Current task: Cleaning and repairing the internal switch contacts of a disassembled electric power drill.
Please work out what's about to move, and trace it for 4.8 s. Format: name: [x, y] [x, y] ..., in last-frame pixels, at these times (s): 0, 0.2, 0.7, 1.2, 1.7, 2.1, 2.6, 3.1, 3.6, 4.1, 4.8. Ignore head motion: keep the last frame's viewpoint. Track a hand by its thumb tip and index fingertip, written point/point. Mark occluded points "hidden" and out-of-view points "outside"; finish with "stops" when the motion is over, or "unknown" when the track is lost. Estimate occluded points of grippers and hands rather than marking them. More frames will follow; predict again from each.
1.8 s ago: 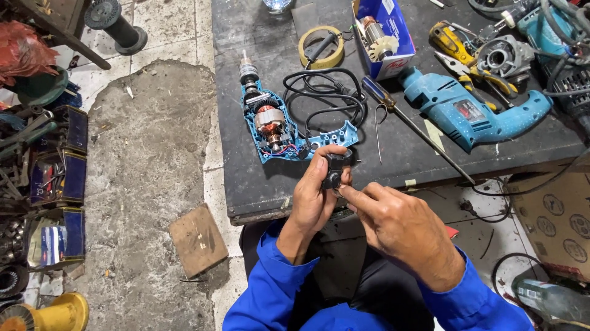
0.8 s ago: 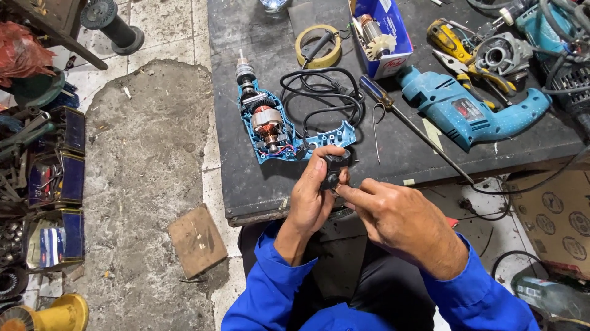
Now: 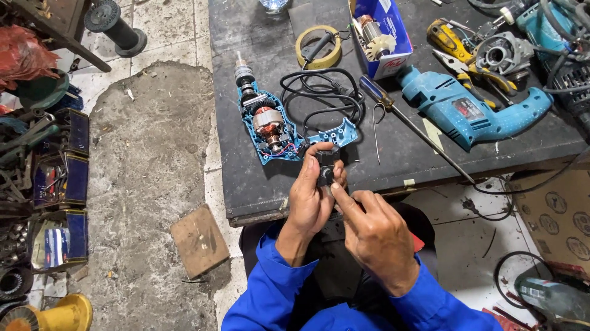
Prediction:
red utility knife: [380, 219] [377, 218] [383, 214] [378, 213] [386, 212] [374, 212] [372, 211] [371, 208] [371, 207] [367, 208] [375, 210]
right hand: [347, 207]/[334, 185] [343, 205]/[335, 184] [349, 205]/[335, 184] [343, 200]/[341, 182] [377, 203]/[372, 185] [363, 201]/[360, 186] [356, 199]/[353, 181] [353, 194]/[353, 178] [355, 192]/[355, 176] [355, 191]/[354, 179] [356, 191]/[351, 181]

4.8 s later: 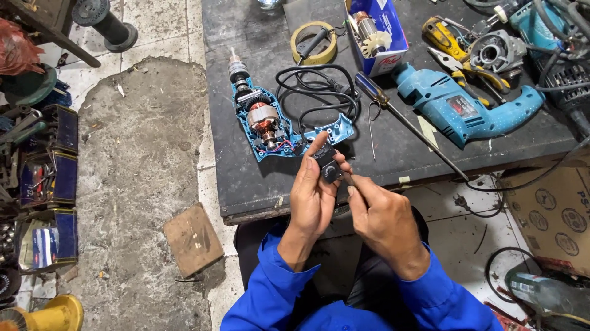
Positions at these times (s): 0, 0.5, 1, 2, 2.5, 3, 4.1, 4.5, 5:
black drill trigger switch: [328, 164] [338, 165] [342, 171] [331, 161] [331, 164] [333, 166] stops
red utility knife: [371, 208] [373, 198] [388, 198] [397, 205] [393, 207] [400, 208] [390, 211] [383, 215] [396, 212]
left hand: [310, 160]/[323, 135] [324, 164]/[328, 142] [347, 188]/[337, 147] [336, 175]/[316, 136] [340, 175]/[315, 141] [346, 178]/[320, 144] [341, 183]/[314, 149] stops
right hand: [352, 188]/[347, 178] [341, 183]/[352, 166] [345, 190]/[347, 175] [373, 183]/[371, 180] [360, 183]/[359, 183] [365, 187]/[359, 176] [356, 191]/[349, 178] [351, 196]/[349, 180] [344, 198]/[352, 174]

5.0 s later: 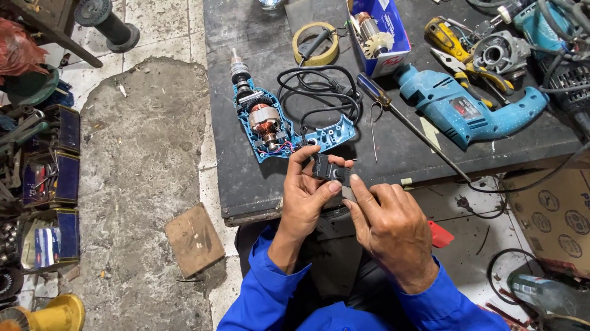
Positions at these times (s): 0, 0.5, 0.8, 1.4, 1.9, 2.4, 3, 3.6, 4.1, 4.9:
black drill trigger switch: [332, 171] [330, 168] [325, 170] [325, 176] [326, 176] [325, 183] [325, 183] [325, 178] [325, 172] [336, 172]
red utility knife: [398, 215] [394, 216] [385, 217] [379, 218] [380, 218] [383, 219] [381, 220] [382, 219] [375, 216] [375, 213]
left hand: [339, 184]/[319, 149] [322, 174]/[321, 137] [309, 161]/[328, 147] [310, 162]/[333, 154] [315, 165]/[332, 155] [317, 164]/[329, 162] [319, 165]/[337, 160] [309, 160]/[336, 152] [308, 162]/[328, 149] [332, 173]/[335, 151]
right hand: [346, 200]/[354, 176] [354, 203]/[354, 179] [352, 202]/[351, 199] [335, 199]/[334, 194] [334, 199]/[337, 199] [335, 202]/[337, 205] [335, 203]/[334, 205] [342, 201]/[343, 198] [351, 199]/[351, 191] [354, 194]/[354, 177]

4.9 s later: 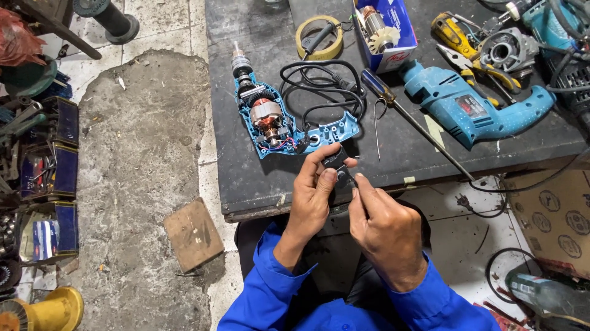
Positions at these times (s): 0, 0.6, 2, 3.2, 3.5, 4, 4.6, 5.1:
black drill trigger switch: [339, 169] [340, 167] [333, 182] [343, 184] [343, 185] [344, 186] [335, 183] [338, 184]
red utility knife: [378, 211] [375, 210] [396, 205] [406, 204] [394, 203] [396, 206] [397, 211] [402, 212]
left hand: [335, 170]/[339, 147] [336, 169]/[338, 145] [311, 160]/[344, 161] [331, 158]/[357, 169] [331, 159]/[358, 168] [331, 162]/[359, 170] [328, 160]/[354, 167] [332, 161]/[357, 175]
right hand: [357, 192]/[357, 174] [359, 187]/[356, 172] [354, 190]/[352, 189] [365, 190]/[363, 200] [360, 192]/[359, 195] [359, 196]/[359, 194] [358, 193]/[355, 196] [361, 189]/[360, 195]

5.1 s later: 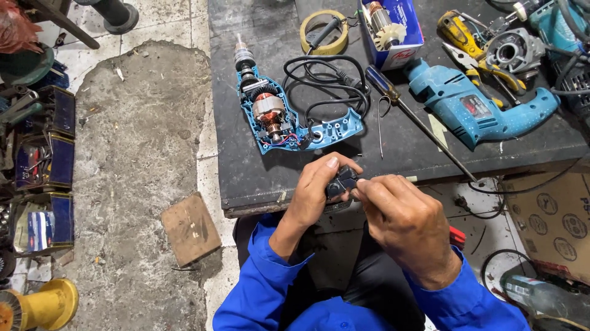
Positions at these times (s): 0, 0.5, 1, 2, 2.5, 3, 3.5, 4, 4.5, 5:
black drill trigger switch: [341, 182] [348, 188] [346, 170] [355, 165] [359, 173] [358, 175] [356, 174] [352, 172] [344, 182] [341, 180]
red utility knife: [406, 211] [423, 203] [400, 196] [394, 196] [389, 219] [388, 221] [397, 211] [401, 199] [413, 206] [405, 213]
left hand: [336, 158]/[360, 173] [348, 164]/[364, 186] [336, 154]/[362, 147] [358, 184]/[349, 137] [365, 197]/[352, 146] [360, 198]/[351, 146] [362, 193]/[353, 142] [360, 192]/[352, 147] [353, 193]/[344, 167] [349, 189]/[346, 163]
right hand: [364, 188]/[363, 194] [373, 187]/[367, 195] [368, 177]/[370, 167] [368, 174]/[367, 164] [374, 177]/[367, 171] [367, 177]/[359, 173] [372, 175]/[366, 167] [366, 176]/[368, 165] [393, 175]/[387, 188] [377, 195]/[369, 186]

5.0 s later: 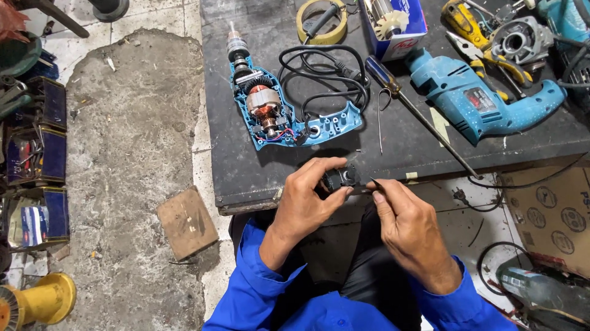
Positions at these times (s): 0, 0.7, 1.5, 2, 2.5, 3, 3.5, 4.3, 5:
black drill trigger switch: [340, 178] [339, 183] [342, 182] [342, 181] [339, 181] [341, 182] [347, 179] stops
red utility knife: [406, 213] [405, 217] [389, 214] [391, 204] hidden hidden hidden hidden [409, 199]
left hand: [349, 188]/[345, 161] [351, 192]/[339, 174] [345, 188]/[350, 168] [350, 188]/[348, 167] [341, 189]/[341, 163] [344, 189]/[347, 170] [347, 187]/[346, 168] [350, 184]/[350, 175] [346, 182]/[347, 178]
right hand: [378, 194]/[369, 185] [373, 198]/[371, 189] [362, 187]/[359, 178] [366, 181]/[367, 166] [354, 185]/[347, 172] [354, 185]/[350, 175] [350, 184]/[354, 165] [354, 183]/[355, 165] [381, 180]/[381, 169]

